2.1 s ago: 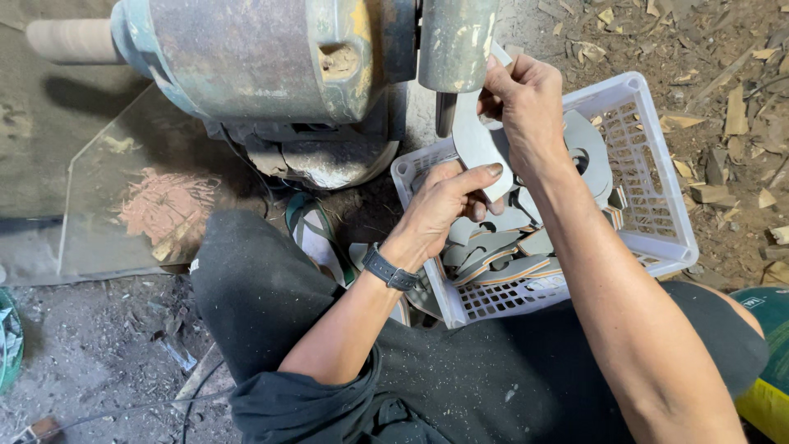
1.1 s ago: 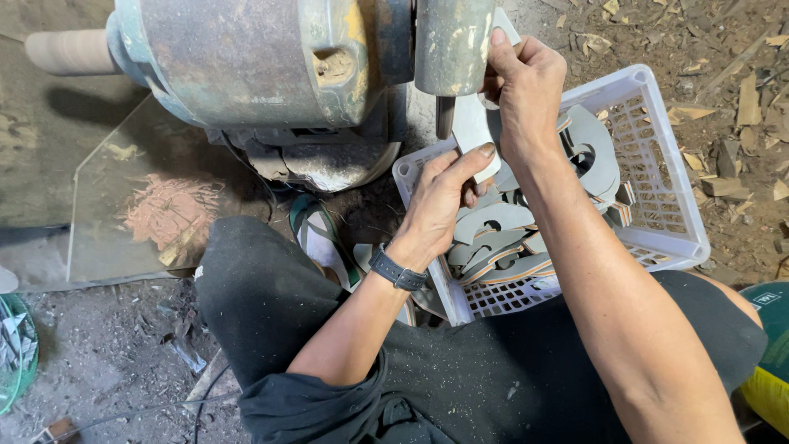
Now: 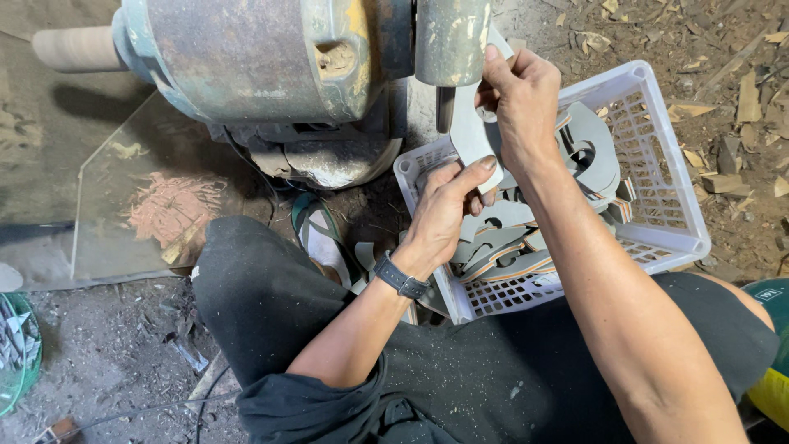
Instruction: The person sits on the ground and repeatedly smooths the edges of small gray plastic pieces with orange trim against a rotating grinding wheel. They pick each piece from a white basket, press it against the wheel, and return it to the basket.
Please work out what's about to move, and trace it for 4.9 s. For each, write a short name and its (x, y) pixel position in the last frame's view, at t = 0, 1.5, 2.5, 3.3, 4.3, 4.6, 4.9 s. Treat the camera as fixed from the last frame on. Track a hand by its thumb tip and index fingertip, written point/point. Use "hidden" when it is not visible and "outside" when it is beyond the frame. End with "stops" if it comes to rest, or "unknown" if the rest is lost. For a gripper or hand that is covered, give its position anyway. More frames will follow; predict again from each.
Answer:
curved gray piece with orange trim: (469, 128) (534, 170) (519, 151) (491, 151) (477, 135) (473, 141) (470, 163)
left hand: (489, 162)/(494, 179) (513, 219)/(505, 225) (468, 209)/(458, 192) (492, 182)/(506, 169) (482, 150)/(496, 141) (481, 163)/(497, 154) (481, 187)/(496, 175)
right hand: (484, 32)/(481, 64) (491, 156)/(495, 153) (558, 130)/(545, 115) (511, 112)/(503, 112) (474, 79)/(474, 90) (471, 95)/(469, 110) (469, 120)/(467, 133)

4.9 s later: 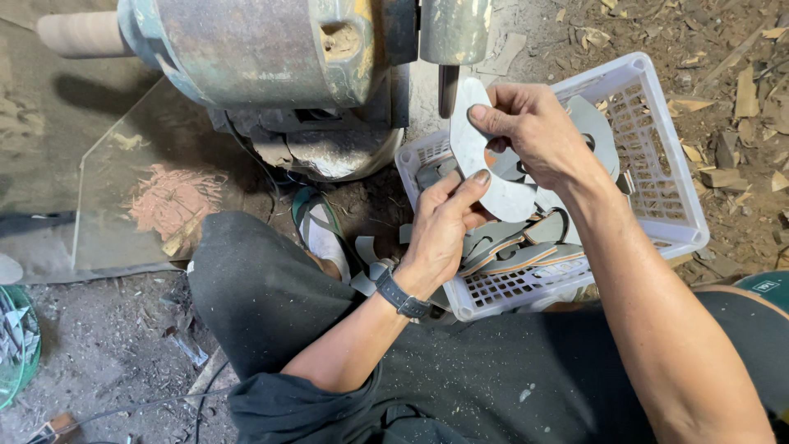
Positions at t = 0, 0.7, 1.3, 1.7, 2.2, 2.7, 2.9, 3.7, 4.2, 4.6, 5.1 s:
curved gray piece with orange trim: (471, 154) (487, 141) (473, 129) (472, 128) (470, 132) (486, 145) (483, 169) (409, 318) (404, 310) (404, 310) hidden
curved gray piece with orange trim: hidden hidden hidden hidden hidden hidden hidden hidden (589, 209) (518, 182) (512, 158)
left hand: (481, 178)/(497, 167) (486, 177)/(494, 164) (475, 159)/(487, 155) (475, 154)/(486, 154) (472, 157)/(482, 157) (477, 190)/(472, 178) (479, 196)/(489, 177) (424, 283)/(425, 273) (447, 262)/(443, 244) (474, 230)/(467, 215) (512, 203)/(517, 193)
right hand: (470, 111)/(468, 125) (507, 121)/(500, 105) (494, 104)/(492, 95) (492, 102)/(490, 91) (488, 104)/(488, 96) (509, 127)/(498, 125) (536, 113)/(509, 141) (534, 207)/(532, 191) (545, 227)/(560, 179) (513, 209)/(503, 168) (535, 126)/(522, 116)

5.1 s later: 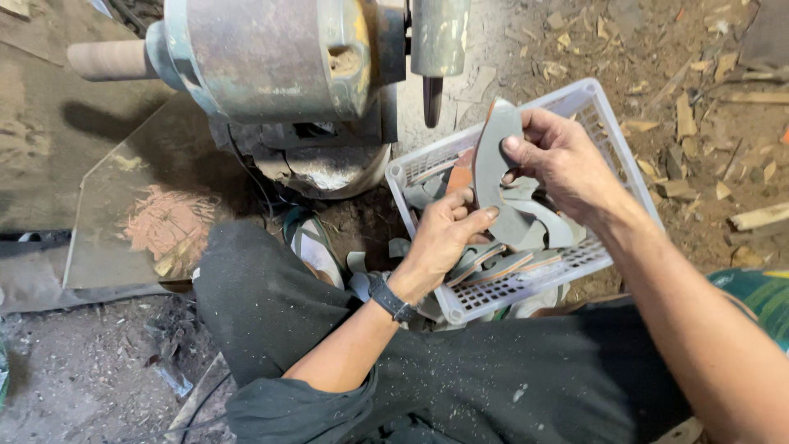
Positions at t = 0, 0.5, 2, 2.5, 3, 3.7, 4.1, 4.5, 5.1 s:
curved gray piece with orange trim: (491, 170) (461, 158) (463, 147) (460, 142) (454, 155) (464, 160) (461, 162) (456, 149) (456, 138)
left hand: (494, 210)/(497, 203) (478, 174)/(491, 181) (472, 141)/(490, 143) (472, 139)/(487, 141) (470, 161)/(483, 165) (475, 199)/(466, 206) (478, 181)/(483, 180) (469, 153)/(485, 159) (468, 138)/(482, 141)
right hand: (509, 141)/(497, 133) (463, 119)/(456, 123) (457, 86)/(453, 94) (457, 84)/(453, 93) (452, 105)/(453, 117) (479, 127)/(468, 146) (470, 134)/(461, 132) (452, 108)/(449, 112) (455, 93)/(451, 93)

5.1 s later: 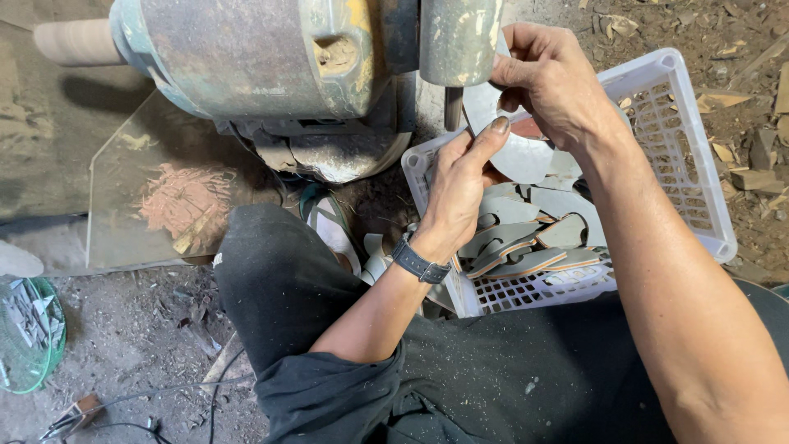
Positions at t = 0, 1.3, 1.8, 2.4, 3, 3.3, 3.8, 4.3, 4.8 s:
curved gray piece with orange trim: (486, 121) (505, 164) (501, 146) (501, 131) (500, 125) (498, 121) (497, 136) (498, 141) (537, 130)
left hand: (499, 124)/(518, 124) (488, 187)/(510, 172) (481, 185)/(501, 185) (479, 165)/(499, 165) (479, 156)/(497, 154) (478, 153)/(496, 147) (476, 172)/(494, 171) (480, 198)/(475, 191) (566, 178)/(566, 178)
right hand: (488, 65)/(483, 65) (530, 124)/(513, 108) (499, 109)/(490, 98) (493, 88)/(485, 85) (491, 76)/(484, 70) (490, 72)/(485, 67) (485, 94)/(480, 88) (521, 118)/(501, 125) (511, 98)/(505, 116)

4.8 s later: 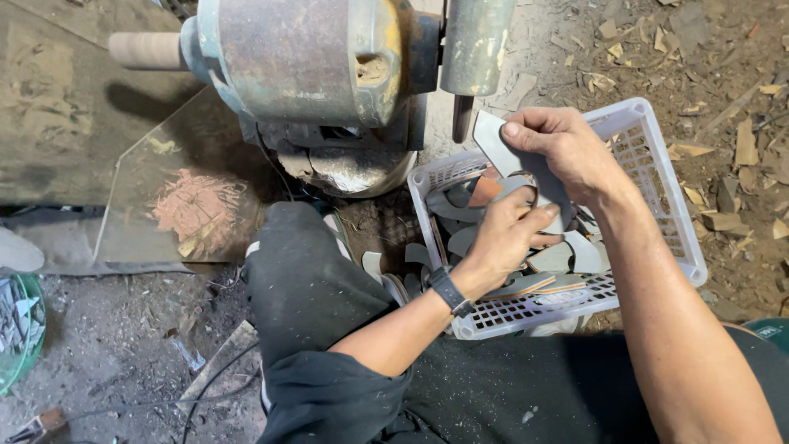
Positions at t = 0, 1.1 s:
left hand: (555, 205)/(555, 206) (566, 191)/(573, 188)

